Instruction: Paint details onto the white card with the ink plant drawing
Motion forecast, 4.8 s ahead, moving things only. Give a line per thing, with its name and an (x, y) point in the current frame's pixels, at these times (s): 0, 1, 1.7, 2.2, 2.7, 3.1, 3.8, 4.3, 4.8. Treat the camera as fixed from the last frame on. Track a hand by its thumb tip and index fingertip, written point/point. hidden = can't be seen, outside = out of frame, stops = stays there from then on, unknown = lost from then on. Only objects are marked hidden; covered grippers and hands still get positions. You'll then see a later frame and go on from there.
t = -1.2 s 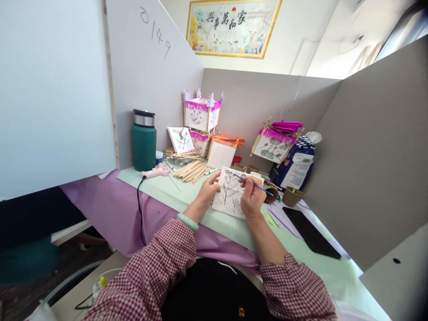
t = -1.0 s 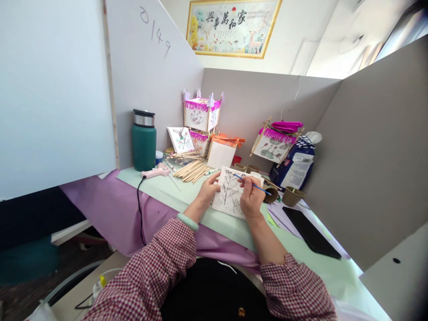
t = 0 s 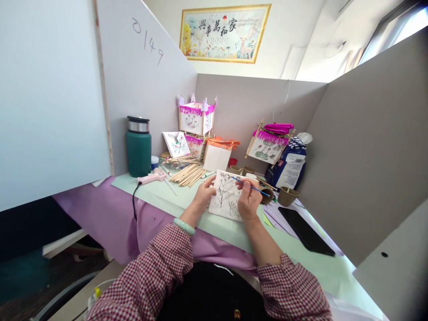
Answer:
thin blue paintbrush: (251, 186) (245, 188) (247, 188) (300, 186) (276, 193) (274, 193) (302, 192) (250, 188) (246, 187)
right hand: (246, 182)/(240, 182) (242, 183)/(235, 184) (241, 183)/(235, 183) (295, 179)/(289, 185) (265, 189)/(270, 187) (264, 190)/(268, 189) (296, 185)/(286, 185) (243, 182)/(235, 182) (239, 182)/(233, 183)

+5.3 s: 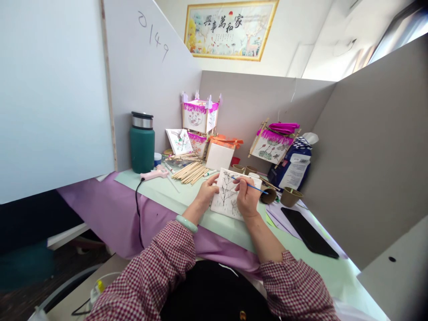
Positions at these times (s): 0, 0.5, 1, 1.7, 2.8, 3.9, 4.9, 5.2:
thin blue paintbrush: (249, 185) (249, 186) (249, 186) (249, 186) (247, 186) (247, 186) (305, 191) (286, 194)
left hand: (218, 192)/(224, 174) (219, 192)/(224, 174) (219, 192)/(224, 174) (218, 191)/(223, 173) (218, 192)/(224, 173) (218, 192)/(224, 174) (222, 183)/(222, 176) (218, 191)/(222, 174)
right hand: (242, 180)/(236, 181) (241, 181)/(235, 182) (242, 181)/(235, 182) (241, 180)/(235, 181) (239, 181)/(233, 182) (240, 180)/(233, 181) (302, 184)/(288, 186) (284, 189)/(276, 194)

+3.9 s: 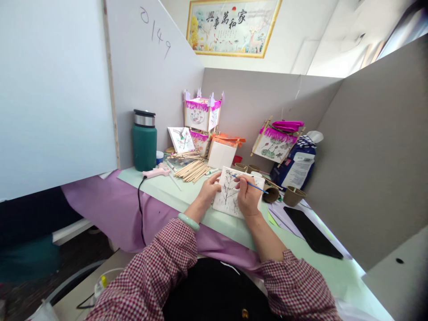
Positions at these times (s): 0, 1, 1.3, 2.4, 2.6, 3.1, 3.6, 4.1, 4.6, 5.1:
thin blue paintbrush: (249, 185) (309, 190) (289, 194) (281, 192) (281, 192) (281, 193) (297, 187) (259, 179) (257, 181) (254, 181)
left hand: (220, 191)/(226, 172) (224, 182)/(224, 174) (220, 189)/(224, 173) (219, 190)/(224, 173) (219, 190)/(224, 173) (219, 190)/(224, 173) (220, 190)/(223, 173) (220, 190)/(225, 172) (224, 185)/(224, 174) (224, 183)/(223, 174)
right hand: (242, 179)/(235, 179) (306, 183)/(291, 185) (287, 188)/(278, 193) (270, 191)/(275, 190) (270, 191)/(275, 191) (274, 189)/(272, 194) (293, 180)/(280, 180) (253, 175)/(246, 176) (251, 176)/(244, 177) (249, 176)/(242, 177)

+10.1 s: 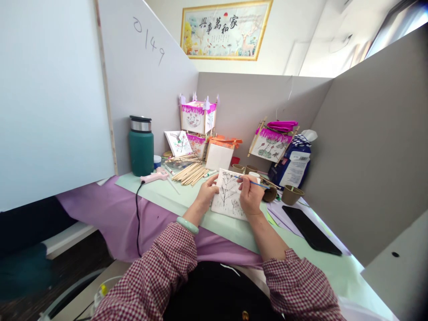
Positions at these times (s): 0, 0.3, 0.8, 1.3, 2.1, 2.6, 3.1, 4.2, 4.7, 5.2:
thin blue paintbrush: (251, 182) (250, 182) (248, 183) (250, 182) (297, 184) (277, 190) hidden (299, 186) (300, 187) (275, 190)
right hand: (245, 178)/(239, 179) (243, 178)/(237, 181) (240, 179)/(234, 181) (243, 178)/(238, 180) (293, 177)/(285, 187) (266, 188)/(269, 186) unknown

